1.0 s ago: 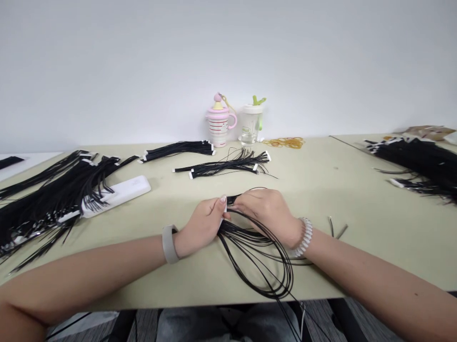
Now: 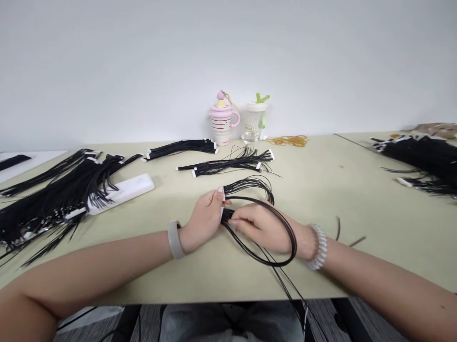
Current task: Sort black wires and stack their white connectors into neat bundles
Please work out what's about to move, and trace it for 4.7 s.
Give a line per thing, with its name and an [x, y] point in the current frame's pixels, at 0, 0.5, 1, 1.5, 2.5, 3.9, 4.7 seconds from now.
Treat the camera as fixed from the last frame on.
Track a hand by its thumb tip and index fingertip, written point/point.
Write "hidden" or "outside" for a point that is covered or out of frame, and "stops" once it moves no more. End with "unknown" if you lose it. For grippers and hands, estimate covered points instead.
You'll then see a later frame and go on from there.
black wire harness with white connectors: [257, 214] [255, 226] [258, 221] [258, 227] [258, 235] [257, 213] [256, 212]
left hand: [229, 190]/[227, 206] [229, 191]/[229, 207] [229, 191]/[228, 208] [228, 191]/[229, 209] [229, 192]/[230, 210] [221, 185]/[224, 202] [225, 188]/[223, 205]
right hand: [235, 221]/[245, 234] [260, 208]/[263, 218] [296, 150]/[302, 126] [248, 198]/[251, 206] [244, 198]/[246, 208] [261, 200]/[284, 199] [236, 221]/[245, 236]

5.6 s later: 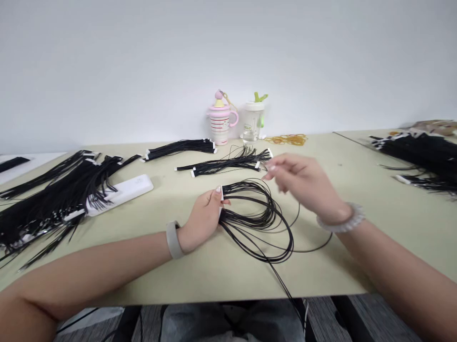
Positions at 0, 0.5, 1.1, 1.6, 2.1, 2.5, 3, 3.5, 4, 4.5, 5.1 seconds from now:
black wire harness with white connectors: [257, 220] [256, 232] [258, 233] [259, 234] [259, 232] [255, 215] [256, 213] [257, 214] [257, 220] [257, 226] [257, 232]
right hand: [272, 168]/[267, 163] [243, 200]/[242, 205] [242, 199]/[243, 205] [245, 204]/[248, 209] [250, 198]/[254, 204] [260, 214]/[284, 215] [238, 222]/[249, 234] [237, 223]/[247, 235] [299, 156]/[294, 154] [250, 190]/[254, 196] [243, 199]/[247, 206]

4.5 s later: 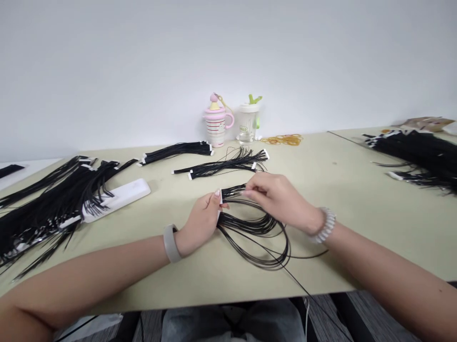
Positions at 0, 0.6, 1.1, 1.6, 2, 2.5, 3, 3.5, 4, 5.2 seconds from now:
black wire harness with white connectors: [254, 226] [254, 232] [255, 235] [254, 224] [246, 207] [247, 207] [254, 232] [254, 234] [254, 235] [250, 222]
left hand: [223, 193]/[225, 209] [225, 192]/[226, 211] [226, 193]/[225, 213] [222, 190]/[223, 207] [212, 187]/[214, 199] [213, 187]/[216, 199] [223, 192]/[225, 210] [223, 191]/[224, 211] [224, 192]/[224, 212] [220, 188]/[221, 206]
right hand: [247, 191]/[251, 196] [239, 200]/[244, 207] [238, 201]/[242, 209] [254, 193]/[258, 197] [282, 232]/[296, 238] [311, 145]/[306, 136] [242, 196]/[246, 202] [241, 199]/[246, 204] [242, 203]/[243, 206] [243, 207]/[254, 197]

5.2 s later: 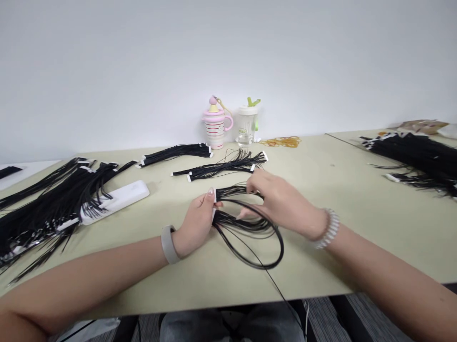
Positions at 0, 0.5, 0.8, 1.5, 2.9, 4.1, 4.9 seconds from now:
black wire harness with white connectors: [248, 224] [250, 212] [251, 220] [253, 235] [257, 194] [181, 151] hidden
black wire harness with white connectors and loose ends: [217, 167] [217, 167] [217, 167] [217, 167] hidden [217, 166] [258, 124]
left hand: [218, 190]/[220, 208] [217, 189]/[218, 202] [221, 191]/[221, 207] [224, 195]/[225, 213] [215, 220]/[201, 234] [188, 166]/[184, 165] [208, 117]/[210, 104]
right hand: [241, 209]/[252, 199] [280, 181]/[280, 188] [306, 142]/[307, 118] [238, 202]/[241, 210] [307, 132]/[301, 144] [260, 181]/[258, 168] [259, 183]/[327, 115]

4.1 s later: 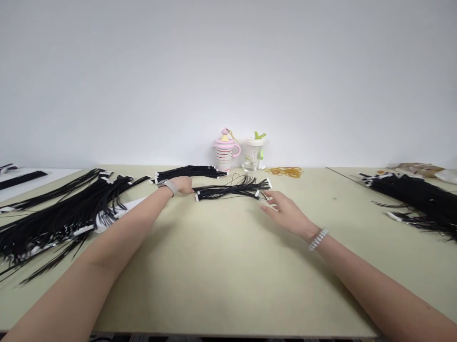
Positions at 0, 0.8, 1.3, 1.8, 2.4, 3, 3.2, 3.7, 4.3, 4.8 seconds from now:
black wire harness with white connectors and loose ends: [223, 188] [264, 158] [269, 178] [265, 221] [274, 240] [274, 233] [272, 220] [254, 180] [267, 190] [250, 171]
left hand: [197, 186]/[193, 184] [227, 153]/[229, 143] [239, 169]/[240, 164] [239, 190]/[250, 179] [255, 203]/[262, 207] [258, 203]/[263, 206] [254, 193]/[257, 193] [209, 160]/[212, 158] [225, 201]/[219, 202] [212, 158]/[209, 163]
right hand: [264, 207]/[262, 194] [263, 207]/[317, 159] [300, 183]/[293, 168] [269, 206]/[273, 216] [258, 210]/[253, 221] [263, 215]/[256, 215] [270, 209]/[265, 210] [308, 180]/[313, 187] [329, 170]/[333, 175] [305, 182]/[290, 170]

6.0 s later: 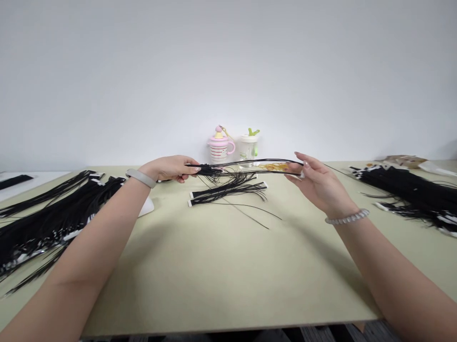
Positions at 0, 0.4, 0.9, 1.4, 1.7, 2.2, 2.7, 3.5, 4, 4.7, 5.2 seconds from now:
black wire harness with white connectors and loose ends: [241, 169] [242, 170] [242, 168] [236, 162] [241, 172] [267, 170] [270, 249] [259, 258] [258, 273] [260, 287] [259, 268]
left hand: [202, 171]/[203, 171] [204, 163]/[207, 174] [200, 166]/[202, 163] [181, 149]/[187, 143] [203, 165]/[202, 166] [206, 131]/[208, 141] [222, 207]/[222, 202] [211, 216]/[214, 233] [211, 224]/[219, 242] [215, 234]/[221, 249] [214, 223]/[220, 241]
right hand: [302, 166]/[297, 156] [311, 161]/[308, 153] [308, 165]/[300, 152] [303, 171]/[294, 155] [306, 166]/[294, 158] [332, 137]/[335, 137] [280, 159]/[290, 174] [244, 212]/[248, 205] [237, 253]/[245, 267] [228, 266]/[236, 275] [269, 202]/[267, 204]

